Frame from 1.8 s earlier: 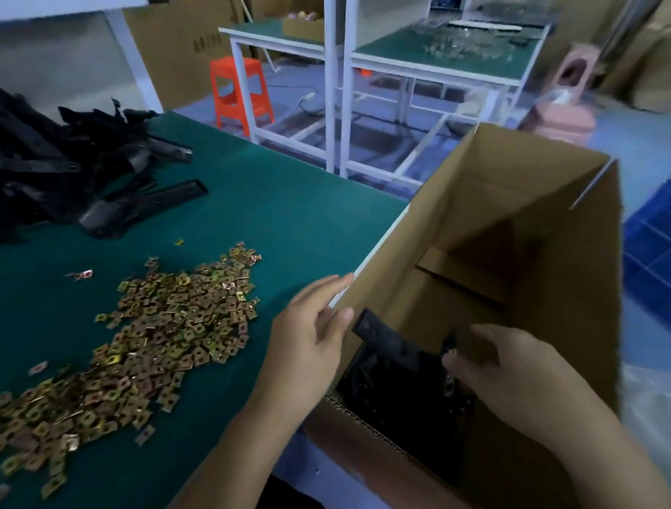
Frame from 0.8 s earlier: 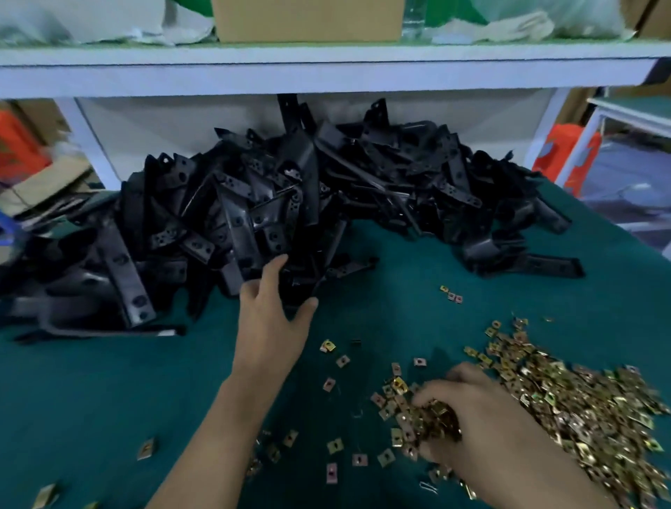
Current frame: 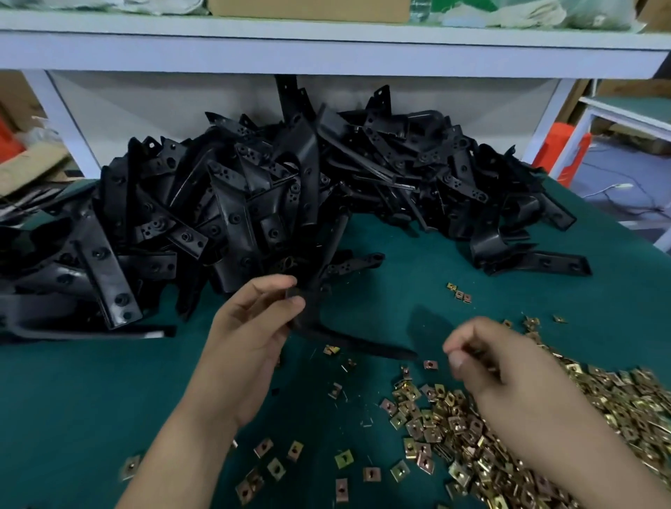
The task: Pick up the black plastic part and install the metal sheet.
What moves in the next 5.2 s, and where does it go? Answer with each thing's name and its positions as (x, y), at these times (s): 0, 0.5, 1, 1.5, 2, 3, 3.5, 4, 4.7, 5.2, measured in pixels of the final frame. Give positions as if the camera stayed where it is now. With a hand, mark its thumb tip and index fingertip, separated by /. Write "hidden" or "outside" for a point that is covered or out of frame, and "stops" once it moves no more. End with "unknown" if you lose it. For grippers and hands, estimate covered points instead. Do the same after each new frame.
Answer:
black plastic bracket: (330, 334) (278, 352) (284, 368) (283, 368) (283, 369) (280, 366) (283, 373) (284, 377) (291, 395) (280, 373)
brass metal clip: hidden hidden hidden hidden hidden (334, 310) (336, 316) (338, 323) (344, 351) (320, 316)
left hand: (298, 304)/(293, 289) (284, 288)/(302, 270) (301, 295)/(320, 282) (299, 299)/(320, 285) (302, 302)/(322, 292) (295, 298)/(314, 288) (308, 310)/(326, 298) (312, 315)/(326, 306) (336, 333)/(346, 328) (301, 307)/(315, 298)
right hand: (448, 351)/(444, 360) (365, 298)/(360, 281) (352, 311)/(335, 283) (347, 326)/(329, 301) (342, 329)/(331, 300) (338, 317)/(323, 305) (338, 306)/(324, 324) (338, 316)/(334, 339) (337, 346)/(352, 367) (365, 304)/(356, 310)

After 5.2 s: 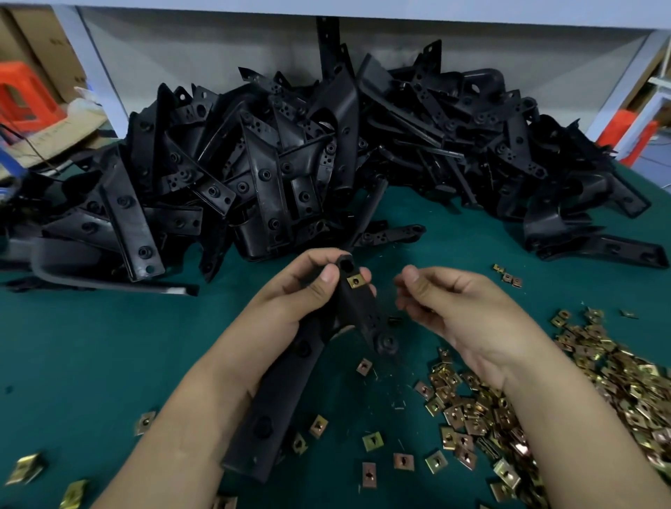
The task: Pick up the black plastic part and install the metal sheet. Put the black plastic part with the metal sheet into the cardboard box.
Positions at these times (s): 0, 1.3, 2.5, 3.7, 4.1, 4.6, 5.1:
black plastic bracket: (308, 340) (302, 337) (304, 337) (363, 358) outside outside hidden
brass metal clip: (355, 281) (334, 265) (333, 260) (407, 277) outside hidden hidden
brass metal clip: hidden (392, 283) (362, 288) hidden hidden hidden hidden
left hand: (335, 270)/(352, 260) (351, 288)/(351, 257) (354, 298)/(339, 253) (419, 318)/(417, 267) outside unknown
right hand: (406, 273)/(393, 281) (402, 278)/(388, 273) (369, 280)/(352, 286) (413, 322)/(402, 266) outside unknown

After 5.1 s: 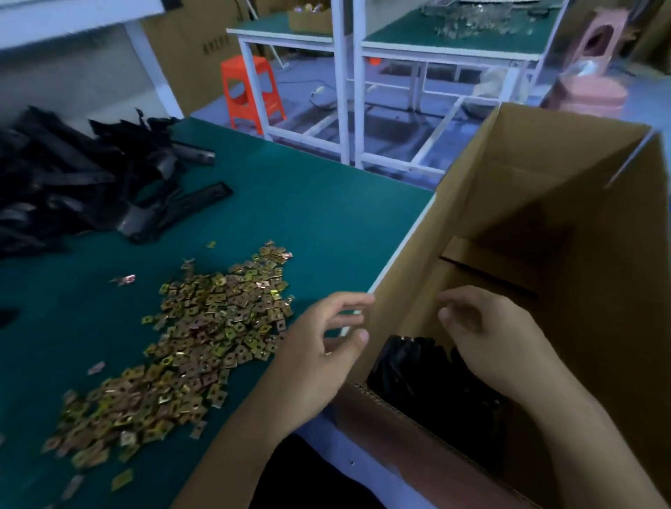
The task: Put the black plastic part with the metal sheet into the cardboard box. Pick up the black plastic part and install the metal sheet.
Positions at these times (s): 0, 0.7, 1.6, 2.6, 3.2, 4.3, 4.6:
left hand: (364, 329)/(382, 301) outside outside outside outside outside outside
right hand: (441, 309)/(435, 289) (94, 456)/(98, 368) (143, 379)/(115, 396) outside outside outside outside

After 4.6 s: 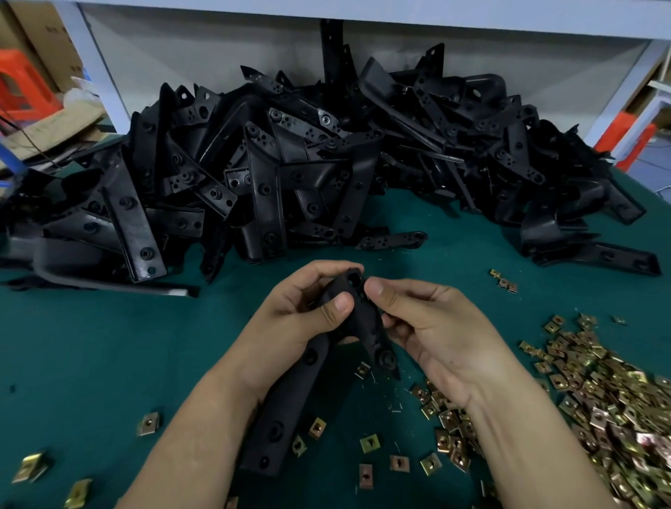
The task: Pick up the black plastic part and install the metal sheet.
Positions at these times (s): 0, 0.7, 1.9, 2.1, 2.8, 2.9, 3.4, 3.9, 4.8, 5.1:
black plastic bracket: (315, 346) (309, 343) (305, 339) (303, 333) (300, 331) (300, 332) (301, 335) (300, 334) (308, 331) (403, 329)
brass metal clip: hidden (348, 284) (342, 280) (335, 272) (332, 268) (331, 267) (334, 270) (331, 267) (332, 264) (455, 253)
brass metal clip: hidden hidden (375, 286) (380, 284) (366, 292) (367, 292) (365, 299) (361, 295) hidden hidden
left hand: (352, 297)/(362, 271) (340, 288)/(345, 264) (337, 278)/(345, 258) (328, 273)/(334, 254) (322, 271)/(331, 252) (324, 269)/(329, 252) (324, 272)/(332, 253) (320, 273)/(325, 254) (326, 272)/(331, 251) (420, 316)/(413, 256)
right hand: (371, 291)/(358, 287) (398, 280)/(385, 268) (387, 292)/(365, 276) (392, 282)/(369, 278) (378, 292)/(366, 279) (378, 291)/(366, 279) (371, 299)/(360, 294) (369, 291)/(354, 285) (336, 297)/(338, 271) (456, 291)/(463, 258)

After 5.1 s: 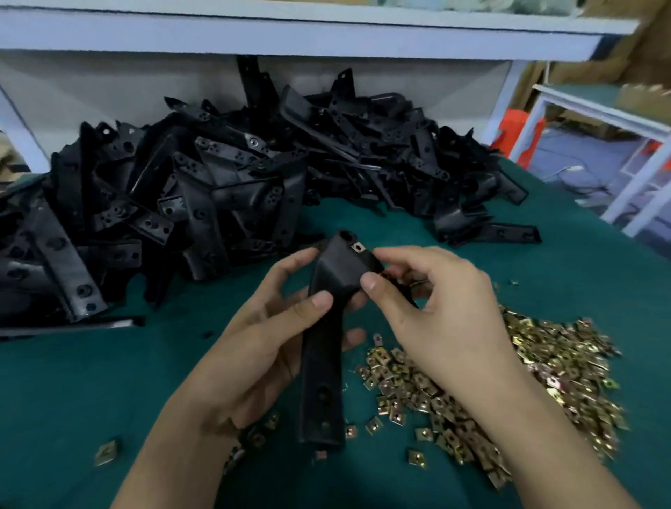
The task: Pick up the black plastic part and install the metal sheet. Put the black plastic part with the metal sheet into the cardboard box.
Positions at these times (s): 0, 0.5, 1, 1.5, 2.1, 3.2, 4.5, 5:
black plastic bracket: (327, 315) outside outside hidden hidden hidden hidden hidden
black plastic bracket: hidden hidden hidden hidden hidden (411, 309) (290, 271) (236, 279)
brass metal clip: (358, 247) outside hidden hidden hidden hidden hidden hidden
left hand: (335, 301)/(328, 254) outside outside (606, 399)/outside (299, 228)/(251, 240) (364, 350)/(395, 317) (311, 298)/(309, 279) (320, 299)/(296, 281)
right hand: (362, 277)/(366, 249) outside outside outside (381, 408)/(386, 336) (446, 356)/(433, 355) (342, 274)/(333, 259) (349, 263)/(343, 247)

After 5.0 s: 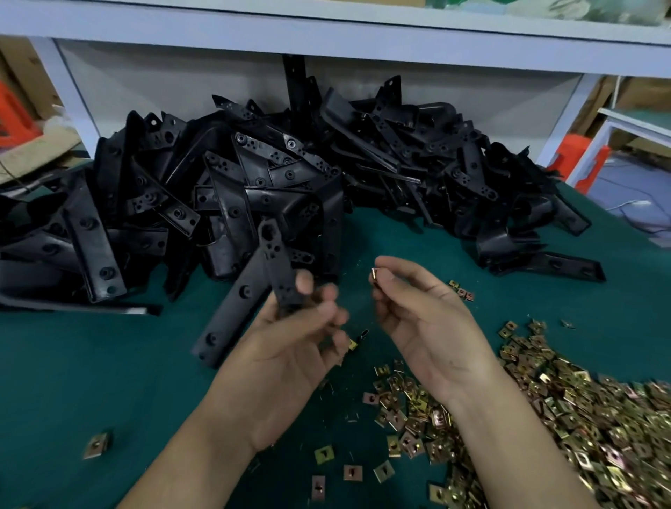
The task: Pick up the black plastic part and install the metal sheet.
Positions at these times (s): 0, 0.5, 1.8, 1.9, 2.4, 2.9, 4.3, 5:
black plastic bracket: (252, 281) (252, 299) (278, 298) (281, 299) (279, 301) (280, 303) (239, 297) (256, 297)
brass metal clip: (374, 275) (373, 279) (363, 288) (364, 290) (351, 294) hidden (301, 270) (317, 266)
brass metal clip: hidden hidden hidden hidden hidden hidden (340, 323) (331, 304)
left hand: (341, 316)/(317, 292) (297, 280)/(329, 292) (324, 294)/(338, 284) (327, 294)/(340, 285) (325, 295)/(339, 285) (329, 299)/(343, 288) (290, 276)/(317, 273) (298, 276)/(321, 273)
right hand: (379, 279)/(374, 261) (373, 288)/(368, 272) (365, 293)/(357, 278) (367, 297)/(352, 276) (359, 295)/(353, 278) (351, 295)/(353, 285) (335, 328)/(327, 324) (336, 316)/(327, 299)

